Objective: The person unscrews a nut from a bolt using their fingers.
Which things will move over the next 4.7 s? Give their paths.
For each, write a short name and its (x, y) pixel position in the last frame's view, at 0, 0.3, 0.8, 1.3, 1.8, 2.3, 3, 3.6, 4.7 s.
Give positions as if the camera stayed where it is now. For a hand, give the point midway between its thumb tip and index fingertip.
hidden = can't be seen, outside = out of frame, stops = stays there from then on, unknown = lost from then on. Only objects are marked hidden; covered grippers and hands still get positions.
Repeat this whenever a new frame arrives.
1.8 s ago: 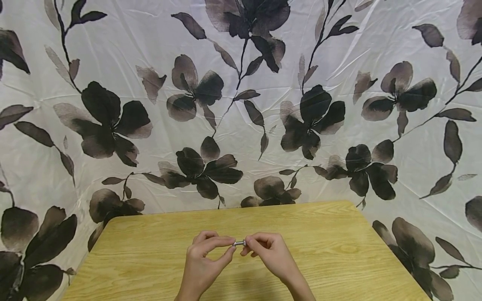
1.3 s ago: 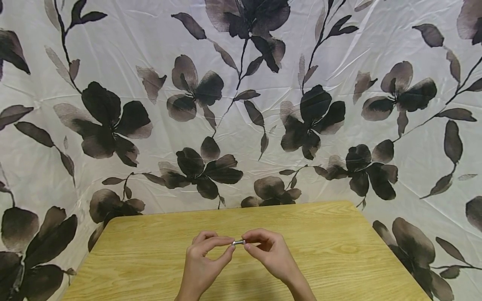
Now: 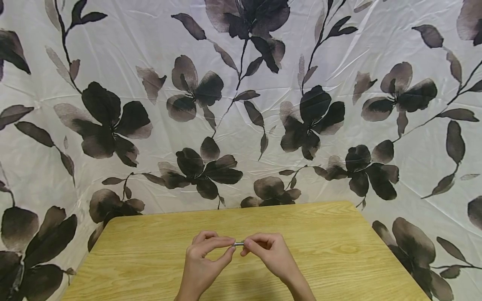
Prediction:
right hand: (237, 242) (236, 240) (237, 240) (236, 240) (239, 238) (237, 240) (237, 241) (237, 241) (239, 231)

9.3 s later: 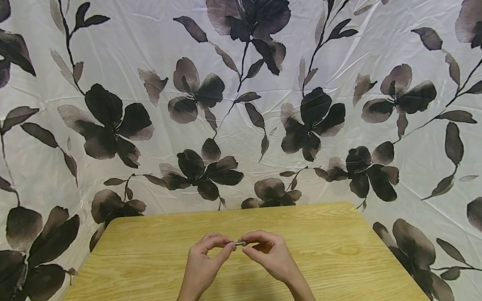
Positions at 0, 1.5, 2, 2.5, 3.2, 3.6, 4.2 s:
silver metal bolt: (238, 244) (233, 245) (230, 251) (231, 259) (233, 271) (233, 274) (235, 275)
small silver hex nut: (244, 243) (247, 244) (249, 251) (248, 257) (244, 268) (243, 272) (243, 274)
left hand: (228, 241) (223, 245) (221, 251) (223, 259) (224, 270) (224, 274) (226, 274)
right hand: (236, 241) (239, 242) (242, 249) (240, 256) (235, 267) (232, 273) (234, 274)

